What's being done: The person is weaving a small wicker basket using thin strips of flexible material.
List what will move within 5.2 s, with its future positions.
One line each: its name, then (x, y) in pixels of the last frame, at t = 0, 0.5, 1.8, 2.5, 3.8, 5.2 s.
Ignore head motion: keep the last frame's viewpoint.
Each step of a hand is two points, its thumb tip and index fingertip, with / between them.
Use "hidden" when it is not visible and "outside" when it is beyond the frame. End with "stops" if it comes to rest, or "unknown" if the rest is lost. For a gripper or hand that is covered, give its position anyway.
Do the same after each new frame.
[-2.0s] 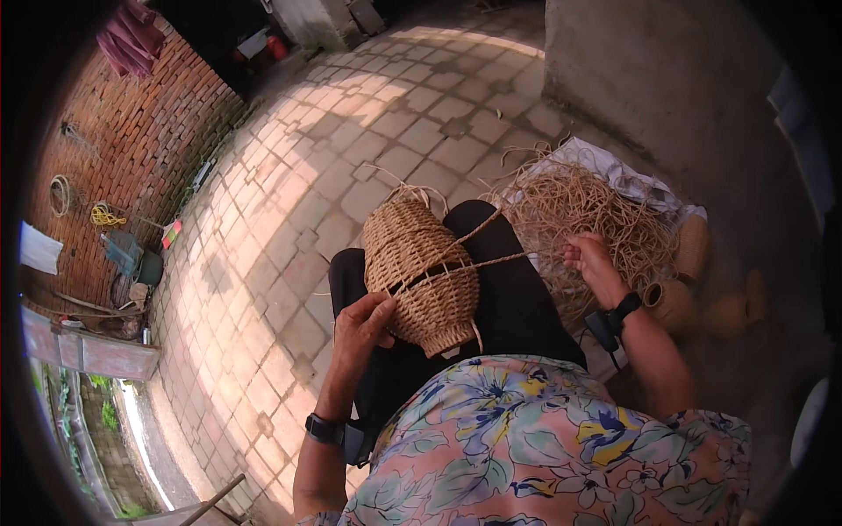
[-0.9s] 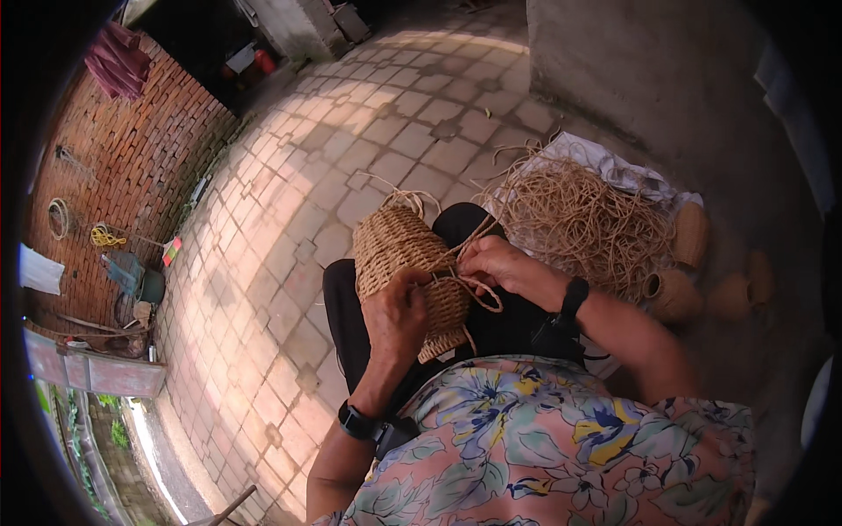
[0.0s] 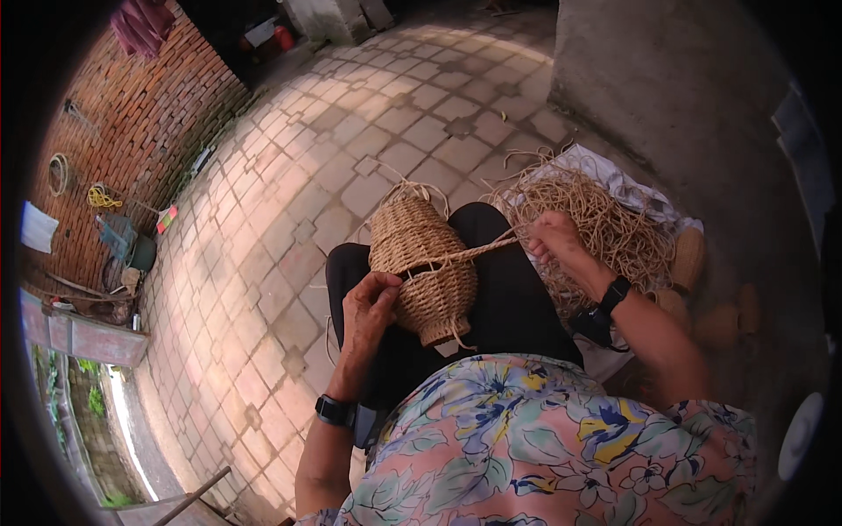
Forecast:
short twisted weaving strand: (474, 251) (488, 257) (464, 257) (491, 253) (454, 264) (482, 259)
left hand: (396, 287)/(398, 286) (426, 278)/(431, 266) (397, 288)/(390, 282) (447, 278)/(455, 259) (398, 281)/(393, 273) (461, 285)/(454, 271)
right hand: (528, 230)/(530, 237) (544, 244)/(545, 248) (504, 241)/(508, 249) (536, 237)/(534, 244) (481, 243)/(487, 250) (465, 263)/(467, 269)

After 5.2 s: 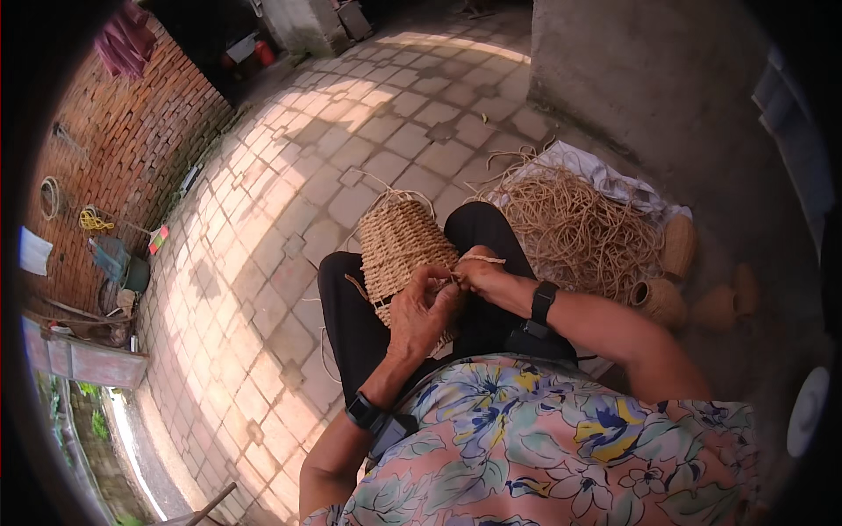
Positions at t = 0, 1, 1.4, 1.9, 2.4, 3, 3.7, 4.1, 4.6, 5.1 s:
short twisted weaving strand: (467, 263) (463, 263) (459, 254) (451, 268) (452, 263) (453, 255) (432, 274) (434, 273) (417, 274) (429, 273)
left hand: (447, 290)/(440, 277) (435, 281)/(436, 264) (443, 286)/(440, 271) (453, 275)/(444, 264) (392, 283)/(387, 276) (413, 275)/(411, 264) (413, 310)/(415, 289) (412, 305)/(420, 283) (421, 289)/(412, 273) (415, 285)/(420, 277)
right hand: (452, 268)/(454, 274) (487, 237)/(491, 243) (460, 264)/(462, 268) (452, 260)/(462, 271) (468, 251)/(473, 259) (467, 248)/(467, 253) (447, 266)/(453, 268) (447, 265)/(452, 266) (425, 278)/(430, 271) (432, 276)/(435, 267)

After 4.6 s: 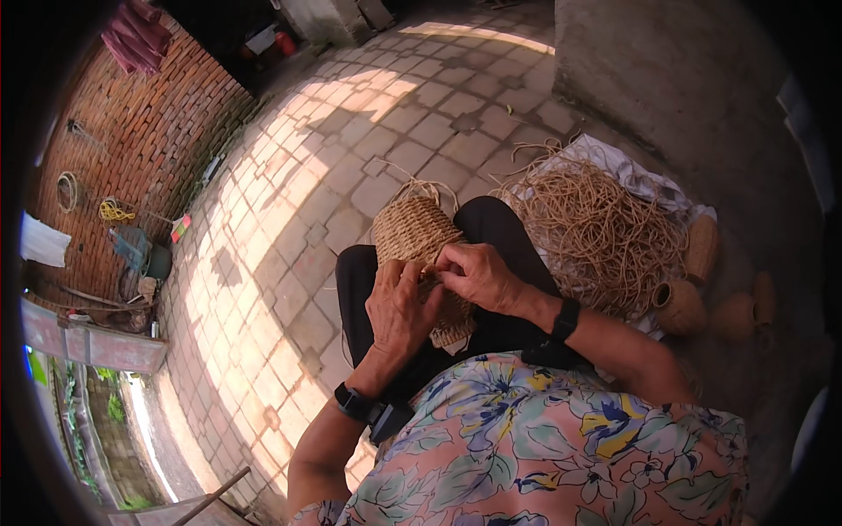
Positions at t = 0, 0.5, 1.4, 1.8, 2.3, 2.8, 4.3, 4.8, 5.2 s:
partly woven wicker basket: (421, 266) (421, 265) (425, 270) (423, 269) (422, 264) (416, 264) (425, 266) (421, 266) (442, 262)
short twisted weaving strand: (434, 271) (446, 270) (428, 279) (434, 278) (458, 265) (451, 272) (463, 261) (479, 255) (503, 253)
left hand: (438, 286)/(429, 270) (432, 281)/(436, 274) (397, 286)/(388, 265) (412, 296)/(410, 287) (442, 286)/(449, 273) (435, 296)/(442, 275) (375, 282)/(373, 280) (431, 270)/(430, 265) (481, 271)/(477, 260)
right hand: (442, 275)/(447, 268) (449, 273)/(452, 264) (459, 266)/(461, 261) (458, 267)/(463, 265) (464, 260)/(479, 259) (457, 264)/(471, 261) (534, 234)/(535, 243) (538, 244)/(533, 226) (524, 253)/(523, 248)

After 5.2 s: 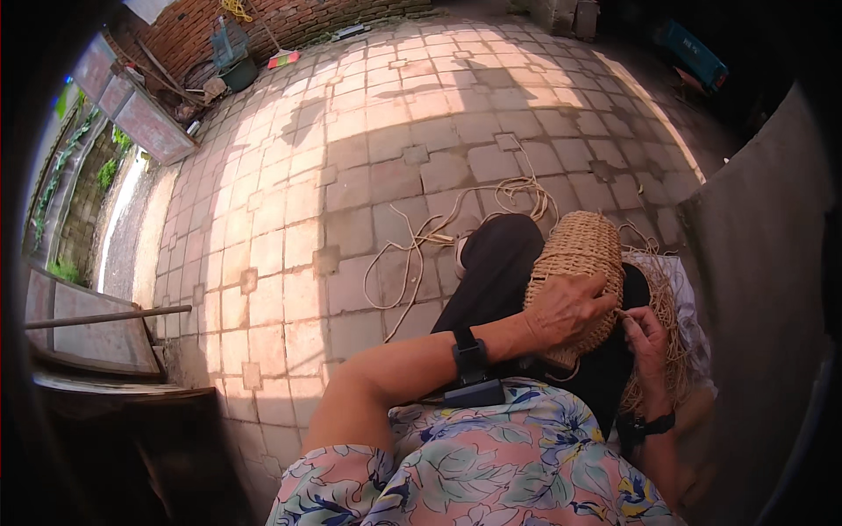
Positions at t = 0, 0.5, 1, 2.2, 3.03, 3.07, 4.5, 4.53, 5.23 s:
partly woven wicker basket: (575, 281) (598, 295) (585, 287) (584, 287) (574, 288) (574, 287) (579, 290) (579, 290) (574, 286)
short twisted weaving strand: (618, 312) (646, 324) (626, 332) (588, 305) (568, 300) (568, 300) (579, 305) (580, 305) (585, 310)
left hand: (599, 314)/(604, 303) (627, 343)/(630, 329) (598, 333)/(603, 317) (575, 313)/(602, 285) (565, 305)/(570, 269) (564, 304)/(569, 269) (543, 300)/(560, 278) (543, 300)/(560, 280) (543, 294)/(547, 287)
right hand: (626, 322)/(625, 317) (648, 333)/(651, 334) (639, 337)/(642, 335) (604, 314)/(603, 314) (578, 305)/(580, 304) (578, 305)/(580, 304) (602, 314)/(607, 319) (605, 313)/(608, 318) (617, 330)/(618, 335)

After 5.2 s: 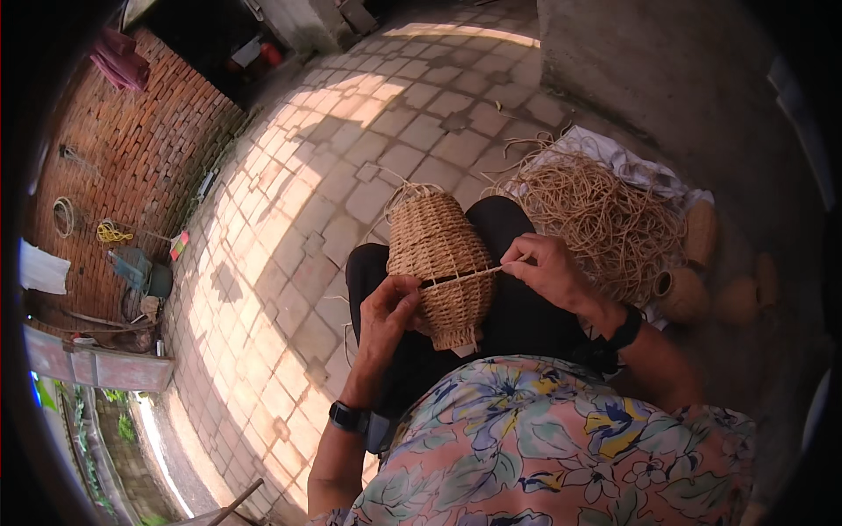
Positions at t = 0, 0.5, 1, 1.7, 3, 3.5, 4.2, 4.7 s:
short twisted weaving strand: (462, 277) (473, 269) (450, 280) (456, 277) (475, 276) (468, 274) (441, 277) (448, 272)
left hand: (416, 297)/(417, 287) (466, 279)/(472, 270) (412, 299)/(412, 290) (443, 293)/(448, 282) (417, 300)/(423, 285) (426, 286)/(421, 272) (406, 283)/(404, 281) (435, 282)/(438, 273)
right hand: (507, 266)/(514, 268) (486, 270)/(502, 261) (486, 275)/(488, 276) (468, 283)/(466, 275) (521, 277)/(527, 272) (514, 271)/(521, 269) (474, 255)/(475, 252) (462, 277)/(462, 272)

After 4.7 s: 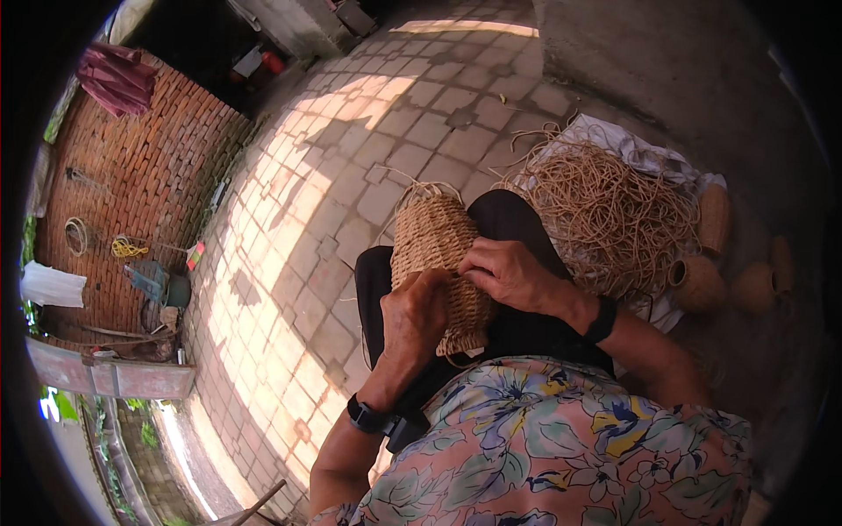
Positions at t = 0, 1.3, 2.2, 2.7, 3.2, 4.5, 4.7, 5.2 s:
partly woven wicker basket: (441, 267) (447, 266) (441, 263) (438, 265) (442, 273) (430, 282) stops
long twisted weaving strand: hidden hidden hidden hidden (568, 238) (377, 226) (385, 246) (370, 235)
left hand: (441, 283)/(444, 275) (427, 301)/(423, 289) (442, 295)/(449, 282) (425, 302)/(428, 296) (421, 305)/(420, 298) (253, 279)/(263, 287) (274, 259)/(284, 266) (336, 251)/(343, 257)
right hand: (469, 277)/(468, 272) (494, 271)/(500, 266) (473, 292)/(479, 281) (562, 250)/(561, 254) (576, 233)/(580, 243) (723, 145)/(727, 152) (670, 150)/(672, 137) (578, 180)/(575, 184)

